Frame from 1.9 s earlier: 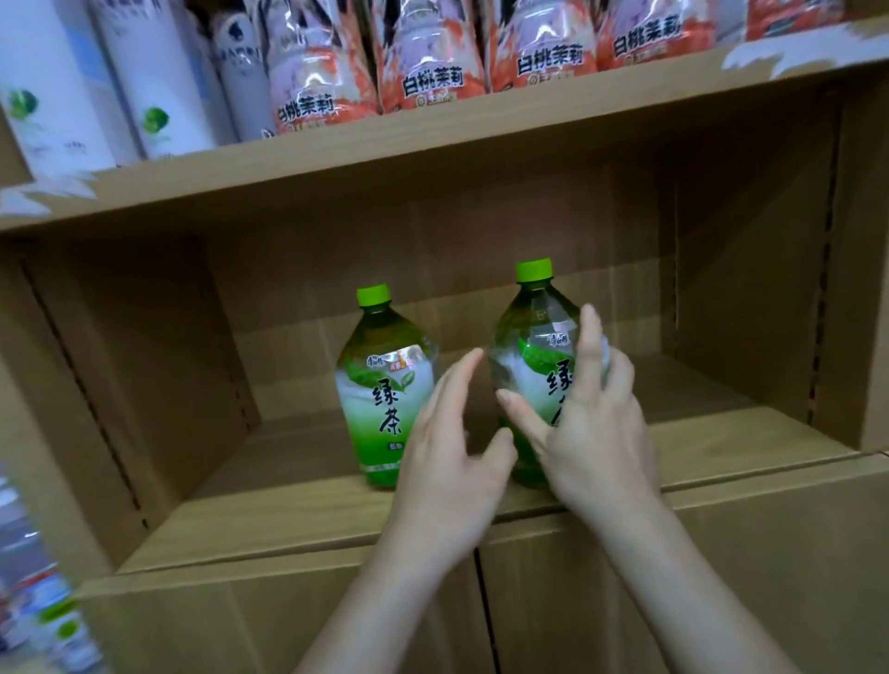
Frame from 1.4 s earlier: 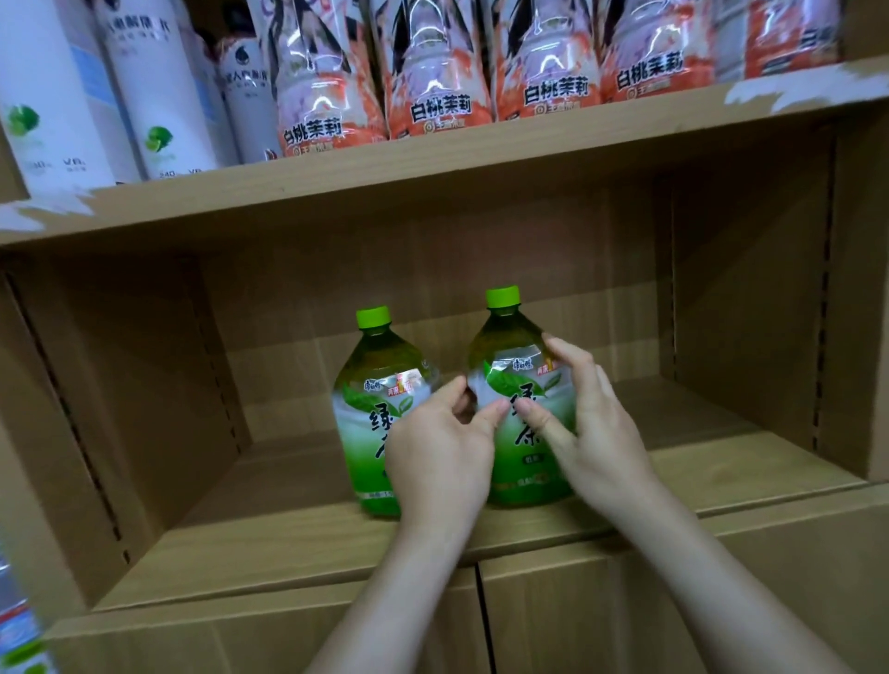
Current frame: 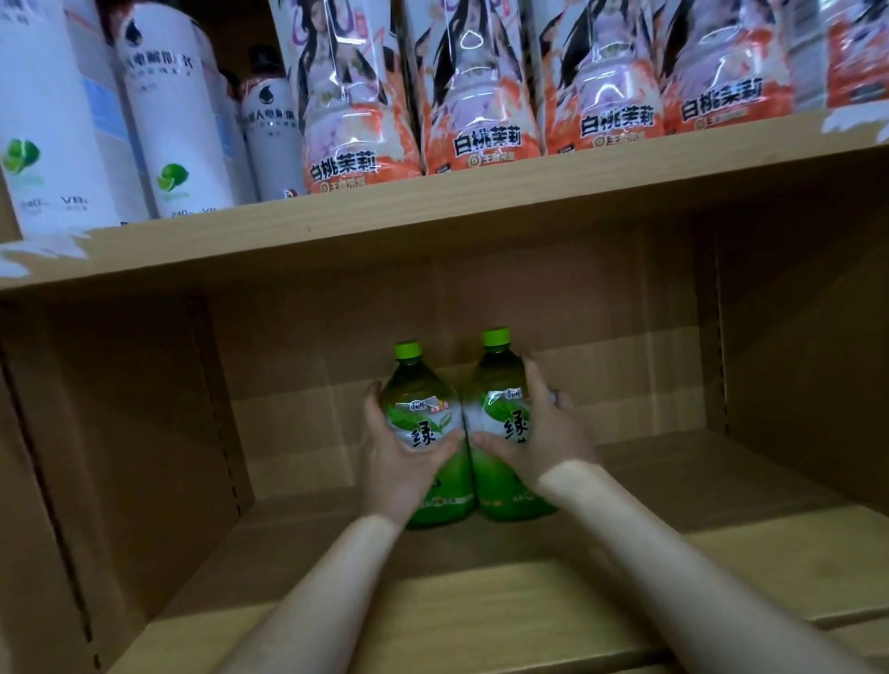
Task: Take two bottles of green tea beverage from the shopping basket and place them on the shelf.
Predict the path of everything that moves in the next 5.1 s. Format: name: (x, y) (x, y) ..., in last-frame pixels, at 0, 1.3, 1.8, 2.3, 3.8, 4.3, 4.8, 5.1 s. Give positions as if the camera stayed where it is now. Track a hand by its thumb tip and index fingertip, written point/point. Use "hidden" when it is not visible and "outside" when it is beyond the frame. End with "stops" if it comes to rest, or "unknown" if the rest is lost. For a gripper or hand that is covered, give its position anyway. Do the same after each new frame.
large green tea bottle: (508, 432) (496, 416) (505, 421) stops
left hand: (465, 435)/(391, 385) (444, 449)/(389, 389) (795, 564)/outside unknown
right hand: (471, 435)/(525, 353) (495, 458)/(520, 373) outside unknown

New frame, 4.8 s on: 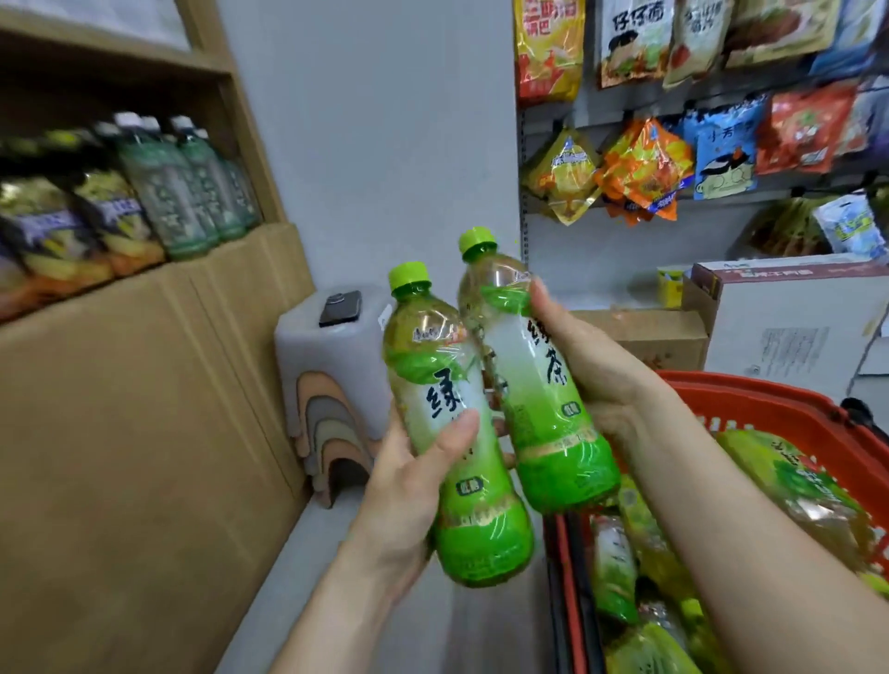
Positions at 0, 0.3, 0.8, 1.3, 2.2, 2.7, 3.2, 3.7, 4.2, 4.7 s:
slim green tea bottle: (453, 428) (106, 418) outside outside outside outside outside outside outside outside
slim green tea bottle: (535, 372) (250, 364) outside outside hidden outside outside outside outside outside
left hand: (485, 427)/(477, 392) (88, 330)/(227, 348) outside outside unknown
right hand: (521, 282)/(467, 320) (228, 230)/(188, 273) outside unknown

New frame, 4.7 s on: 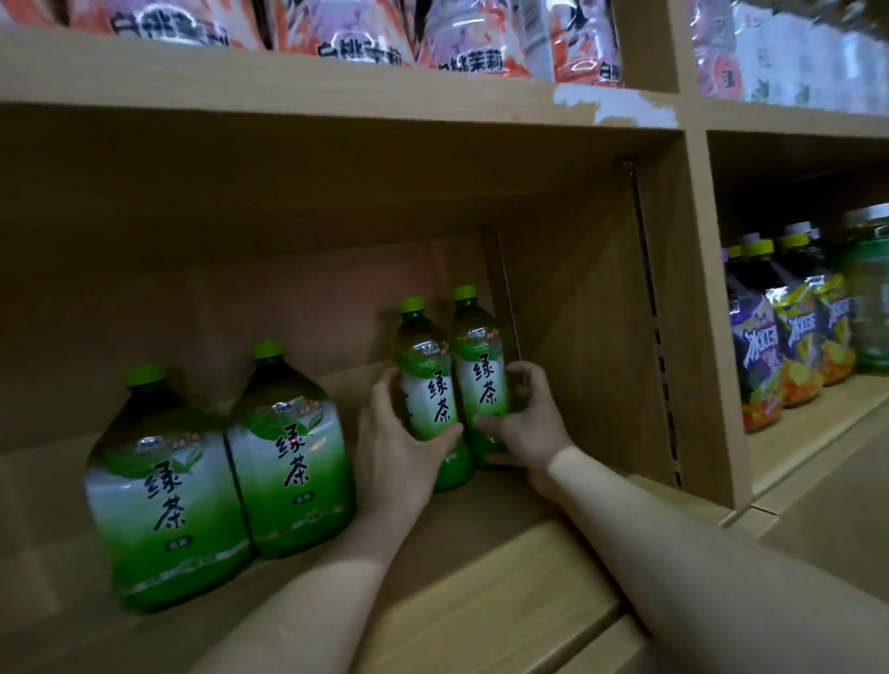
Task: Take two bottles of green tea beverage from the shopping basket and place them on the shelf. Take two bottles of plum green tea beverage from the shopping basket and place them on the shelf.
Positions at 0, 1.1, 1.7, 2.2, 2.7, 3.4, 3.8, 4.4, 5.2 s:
slim green tea bottle: (481, 377) (487, 367) (487, 373) (482, 363) (492, 361) (498, 363) (498, 363) hidden hidden
slim green tea bottle: (431, 395) (440, 384) (448, 396) (454, 391) (454, 383) (474, 362) hidden hidden hidden
left hand: (460, 429)/(395, 371) (438, 457)/(454, 396) (491, 300)/(487, 292) (476, 352)/(451, 291) (477, 405)/(433, 322) (597, 419)/(598, 391) unknown
right hand: (471, 420)/(497, 369) (485, 427)/(495, 376) (506, 413)/(506, 359) (478, 429)/(495, 355) (488, 431)/(488, 369) (677, 449)/(640, 403) unknown

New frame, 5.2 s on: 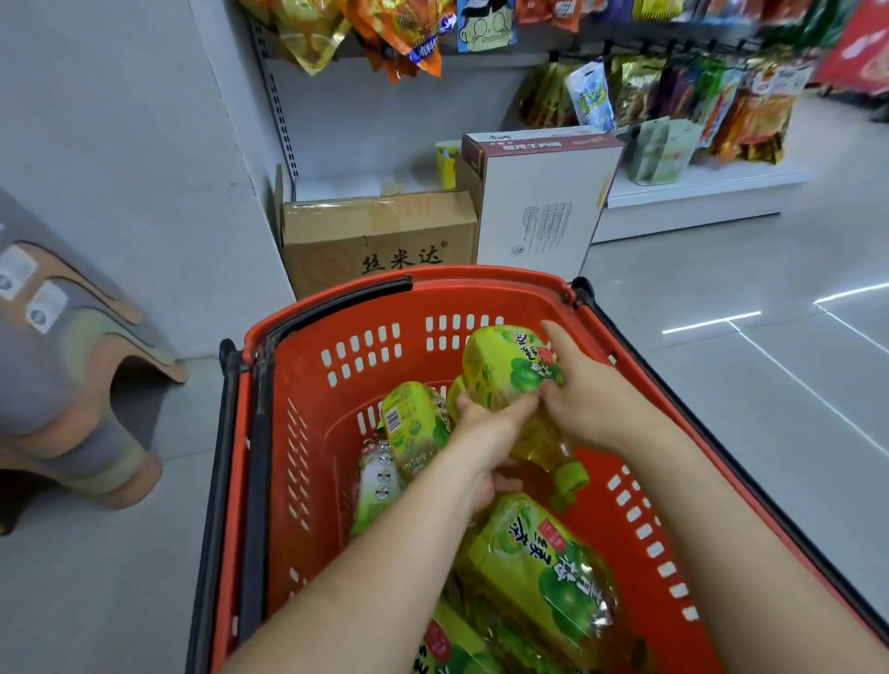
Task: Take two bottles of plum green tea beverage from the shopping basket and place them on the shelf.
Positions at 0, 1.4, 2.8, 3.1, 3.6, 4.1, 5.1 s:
plum green tea bottle: (520, 393) (403, 388) (320, 393) (346, 396) (305, 389) outside hidden
plum green tea bottle: (550, 581) (550, 581) (463, 518) (469, 515) (473, 504) (6, 416) hidden
left hand: (546, 386)/(474, 385) (442, 429)/(404, 379) (335, 420)/(350, 377) (331, 399)/(356, 376) (281, 394)/(301, 364) outside unknown
right hand: (545, 378)/(537, 314) (482, 304)/(419, 335) (486, 524)/(413, 529) (428, 487)/(484, 404) (423, 471)/(454, 384) outside unknown

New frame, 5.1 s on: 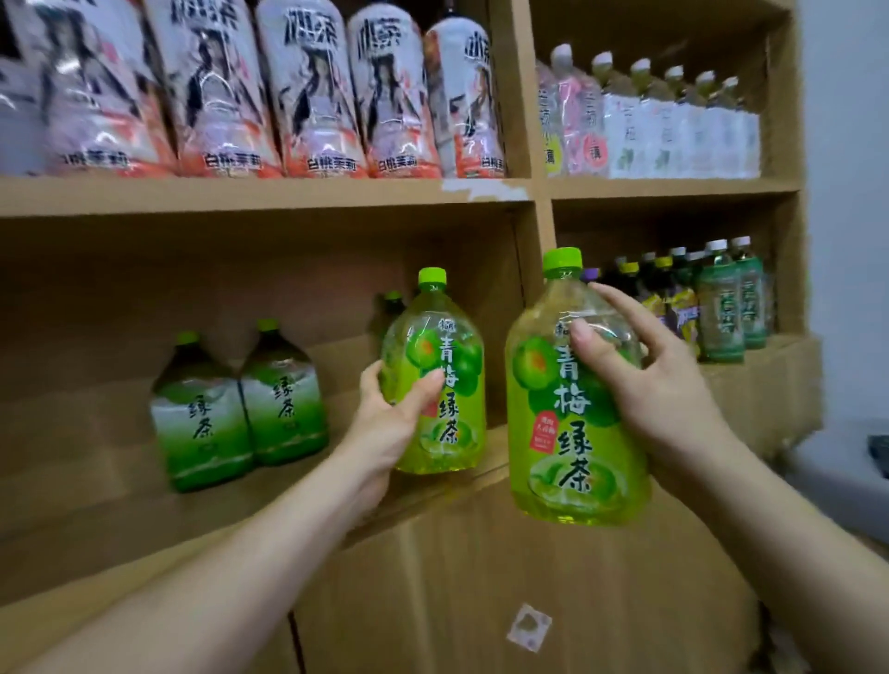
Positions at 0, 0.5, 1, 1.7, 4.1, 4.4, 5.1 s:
large green tea bottle: (282, 399) (282, 399) (282, 399) (282, 399) (263, 378) (237, 406) (76, 465)
plum green tea bottle: (433, 379) (370, 388) stops
plum green tea bottle: (574, 397) (411, 407) (313, 430) (297, 417) (309, 415) stops
left hand: (447, 370)/(401, 358) (388, 419)/(367, 382) (318, 452)/(283, 373) (290, 434)/(253, 367) unknown
right hand: (578, 335)/(582, 286) (405, 364)/(421, 320) (307, 381)/(329, 345) (266, 419)/(267, 369) (190, 373)/(239, 329) (190, 392)/(227, 333) outside/(126, 398)

